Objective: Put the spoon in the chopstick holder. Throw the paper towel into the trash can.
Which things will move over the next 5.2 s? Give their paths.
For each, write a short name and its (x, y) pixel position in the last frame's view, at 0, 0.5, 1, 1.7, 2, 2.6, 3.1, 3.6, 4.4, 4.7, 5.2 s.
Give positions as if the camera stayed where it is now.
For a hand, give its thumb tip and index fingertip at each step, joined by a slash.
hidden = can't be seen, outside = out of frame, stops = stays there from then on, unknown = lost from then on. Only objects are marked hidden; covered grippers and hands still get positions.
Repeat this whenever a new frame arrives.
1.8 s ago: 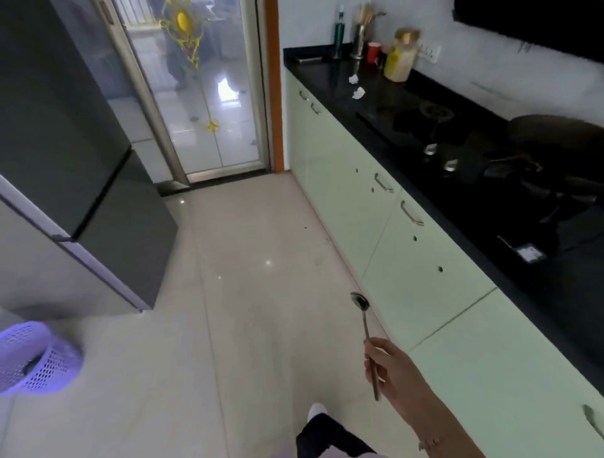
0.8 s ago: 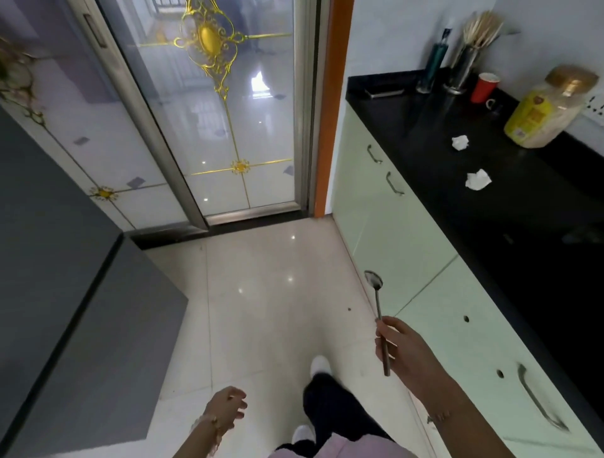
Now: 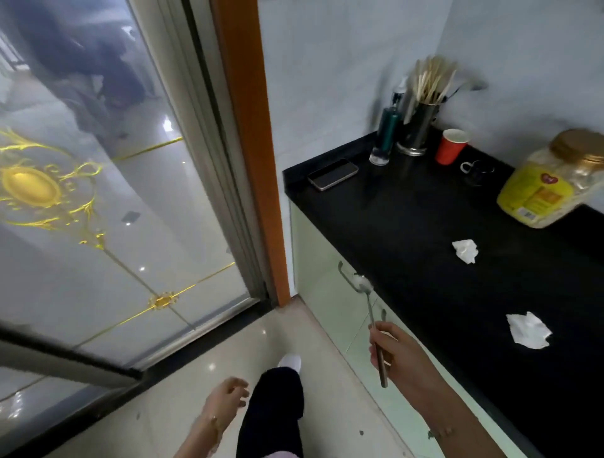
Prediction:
long metal spoon: (437, 356) (397, 214) (422, 180) (470, 68) (456, 80) (435, 94) hidden hidden hidden hidden hidden

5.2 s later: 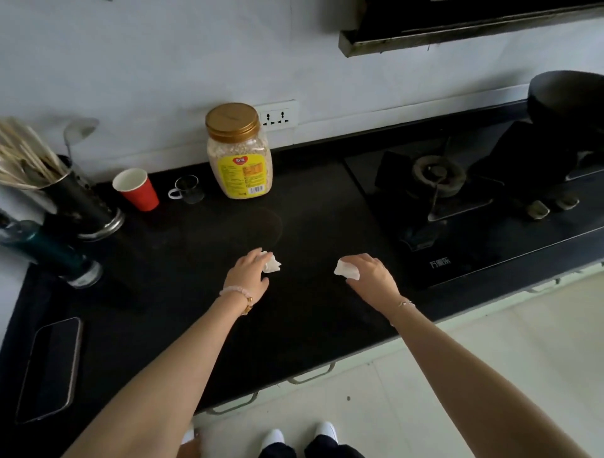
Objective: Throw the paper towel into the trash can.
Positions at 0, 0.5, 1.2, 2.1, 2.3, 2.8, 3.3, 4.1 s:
smaller crumpled white paper towel: (271, 263) (285, 270) outside (521, 438) outside outside outside hidden
larger crumpled white paper towel: (346, 269) (396, 280) outside outside outside outside hidden hidden
left hand: (265, 278)/(270, 253) (293, 272)/(291, 261) outside (526, 448)/(517, 445) outside outside outside unknown
right hand: (350, 278)/(344, 258) (398, 275)/(397, 273) outside outside outside outside unknown

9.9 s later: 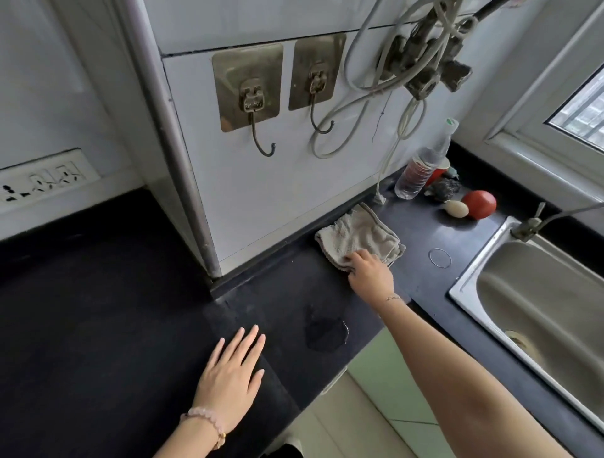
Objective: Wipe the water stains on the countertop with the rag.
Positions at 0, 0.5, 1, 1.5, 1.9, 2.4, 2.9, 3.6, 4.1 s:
grey cloth rag: (360, 237) (377, 261) (375, 267) (368, 280) (357, 298) (360, 285) (322, 313) (346, 293) (305, 325)
left hand: (259, 358)/(257, 353) (258, 359)/(257, 357) (248, 362)/(248, 327) (247, 367)/(243, 331) (238, 376)/(236, 342) (215, 410)/(214, 371) (211, 412)/(215, 372) (200, 415)/(205, 376) (194, 418)/(197, 378)
right hand: (357, 272)/(349, 260) (387, 285)/(380, 284) (362, 295)/(355, 270) (354, 300)/(351, 286) (347, 321)/(342, 308) (351, 299)/(344, 295) (312, 351)/(301, 334) (342, 326)/(334, 309) (305, 360)/(294, 343)

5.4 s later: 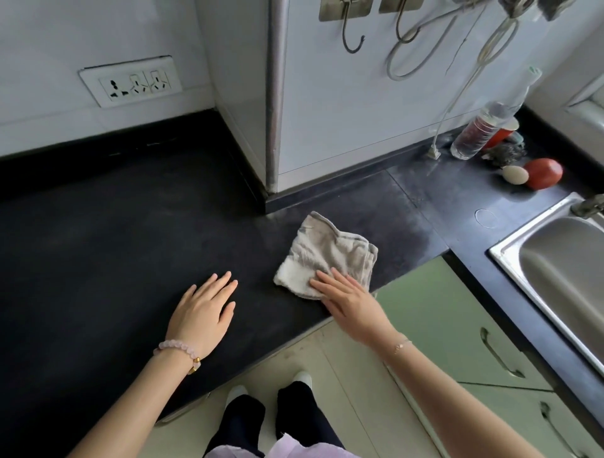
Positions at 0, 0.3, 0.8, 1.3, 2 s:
grey cloth rag: (326, 258) (394, 212) (337, 253) (400, 209) (369, 201)
right hand: (322, 297)/(311, 279) (374, 230)/(369, 220) (340, 290)/(324, 277) (380, 221)/(374, 215) (352, 233)/(343, 215)

